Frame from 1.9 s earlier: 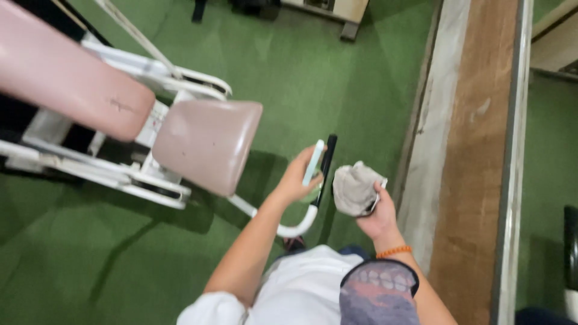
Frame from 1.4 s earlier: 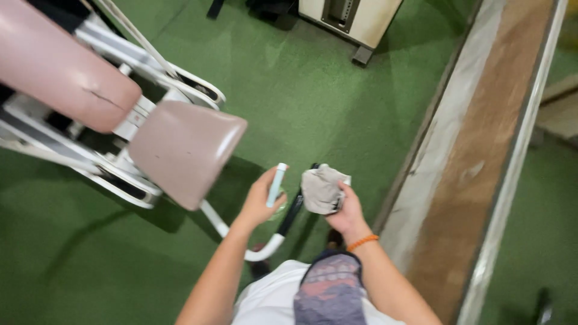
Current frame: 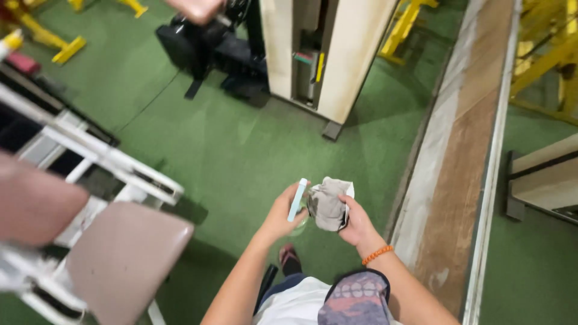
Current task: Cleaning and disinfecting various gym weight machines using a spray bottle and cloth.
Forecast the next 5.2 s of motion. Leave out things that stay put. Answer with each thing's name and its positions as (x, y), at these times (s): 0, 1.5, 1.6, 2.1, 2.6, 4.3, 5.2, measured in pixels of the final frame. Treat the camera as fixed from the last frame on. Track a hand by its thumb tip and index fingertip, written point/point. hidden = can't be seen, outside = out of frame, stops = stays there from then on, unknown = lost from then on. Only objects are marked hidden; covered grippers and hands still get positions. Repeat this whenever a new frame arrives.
green spray bottle with light blue trigger head: (297, 211) (387, 22) (393, 0) outside outside outside outside
gray-white cleaning cloth: (329, 203) outside outside outside hidden outside hidden
left hand: (305, 214)/(309, 184) (393, 17)/outside outside outside outside outside outside
right hand: (340, 191)/(328, 194) outside outside outside outside outside unknown

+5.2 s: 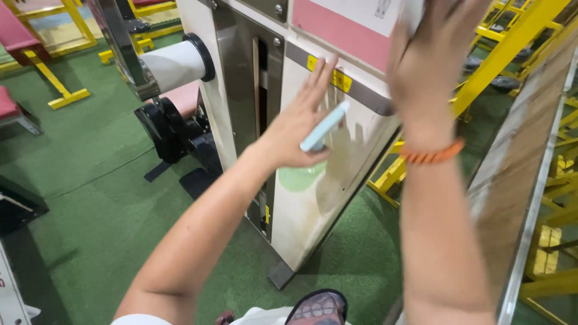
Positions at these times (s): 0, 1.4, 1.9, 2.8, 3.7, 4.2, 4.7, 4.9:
green spray bottle with light blue trigger head: (309, 156) (324, 183) (295, 222) (254, 235) (278, 255) (314, 230) (316, 240) (316, 237)
gray-white cleaning cloth: hidden (368, 172) (385, 116) hidden (323, 201) (395, 134) (346, 210) (371, 175)
left hand: (334, 139)/(336, 124) (337, 175)/(348, 153) (307, 215)/(317, 189) (261, 231)/(273, 205) (287, 252)/(297, 228) (321, 226)/(327, 197) (326, 232)/(326, 205) (327, 229)/(327, 202)

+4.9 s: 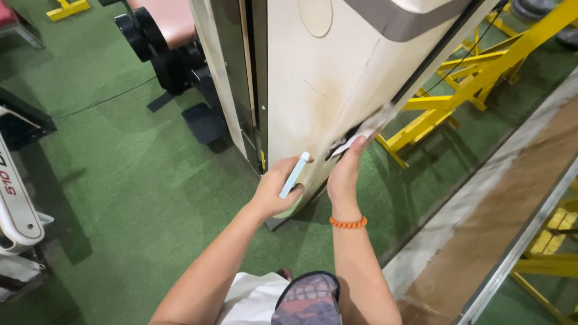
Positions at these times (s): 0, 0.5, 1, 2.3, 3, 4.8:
green spray bottle with light blue trigger head: (289, 192) (284, 192) (254, 177) (182, 128) (190, 60) (195, 22)
gray-white cleaning cloth: (361, 134) (347, 161) (291, 171) (252, 103) outside hidden
left hand: (301, 186)/(308, 157) (295, 189)/(305, 161) (268, 170)/(274, 145) (197, 128)/(209, 97) (199, 59)/(203, 24) (204, 16)/outside
right hand: (366, 128)/(375, 119) (342, 161)/(344, 154) (303, 178)/(295, 171) (264, 103)/(255, 100) outside unknown

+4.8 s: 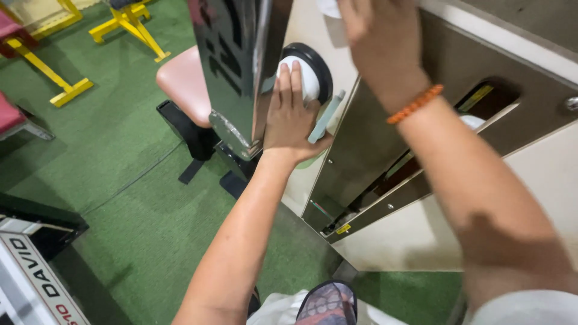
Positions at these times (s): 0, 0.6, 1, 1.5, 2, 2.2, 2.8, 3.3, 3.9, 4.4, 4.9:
green spray bottle with light blue trigger head: (314, 140) (317, 136) (314, 133) (312, 128) (314, 127) (312, 126) (315, 130) (305, 139) (298, 180) (251, 198) (187, 185)
gray-white cleaning cloth: hidden outside outside hidden hidden hidden outside (431, 54) (309, 81) (279, 121) (260, 130)
left hand: (325, 132)/(307, 103) (326, 128)/(311, 93) (323, 125)/(311, 89) (323, 122)/(308, 88) (319, 122)/(308, 88) (319, 124)/(305, 95) (327, 131)/(310, 100) (316, 147)/(298, 114) (315, 179)/(301, 149) (259, 181)/(240, 179) (200, 170)/(201, 157)

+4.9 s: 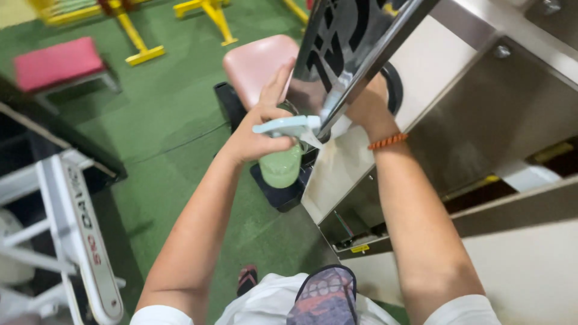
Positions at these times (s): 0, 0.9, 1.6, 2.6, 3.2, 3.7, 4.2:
green spray bottle with light blue trigger head: (282, 153) (266, 163) (275, 166) (264, 161) (268, 161) (280, 158) (278, 153)
gray-white cleaning cloth: (340, 126) hidden (333, 144) (319, 168) (336, 119) outside outside
left hand: (295, 144)/(299, 134) (284, 152)/(286, 144) (292, 150)/(302, 131) (286, 156)/(285, 149) (293, 159)/(293, 149) (301, 151)/(310, 139) (298, 145)/(302, 131)
right hand: (333, 86)/(334, 82) (345, 107)/(346, 109) (322, 151)/(322, 140) (354, 149)/(339, 135) (307, 139)/(319, 109) (340, 40)/outside outside

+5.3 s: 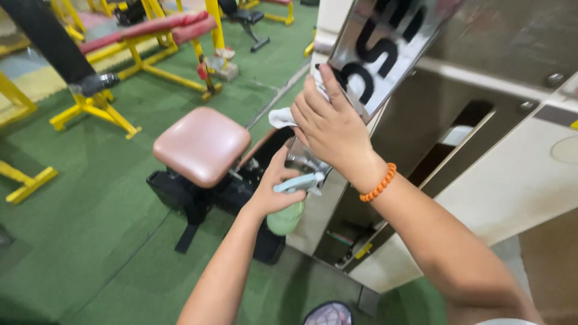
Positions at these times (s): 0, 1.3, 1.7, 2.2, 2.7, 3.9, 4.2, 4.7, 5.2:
green spray bottle with light blue trigger head: (289, 206) (242, 238) (269, 232) (274, 232) (272, 227) (216, 211) (223, 211) (276, 249) (329, 276)
gray-white cleaning cloth: (303, 104) (323, 219) (302, 212) (316, 224) (332, 222) (287, 205) (283, 202) (321, 244) (344, 279)
left hand: (306, 192)/(302, 185) (256, 230)/(250, 231) (281, 225)/(277, 221) (288, 218)/(282, 215) (287, 224)/(287, 219) (227, 206)/(225, 205) (234, 212)/(230, 210) (284, 251)/(288, 238) (341, 274)/(332, 264)
right hand: (294, 116)/(303, 96) (330, 205)/(329, 209) (313, 199)/(312, 193) (323, 195)/(323, 192) (337, 217)/(332, 219) (269, 214)/(275, 212) (269, 208)/(269, 199) (326, 234)/(323, 237) (347, 266)/(341, 265)

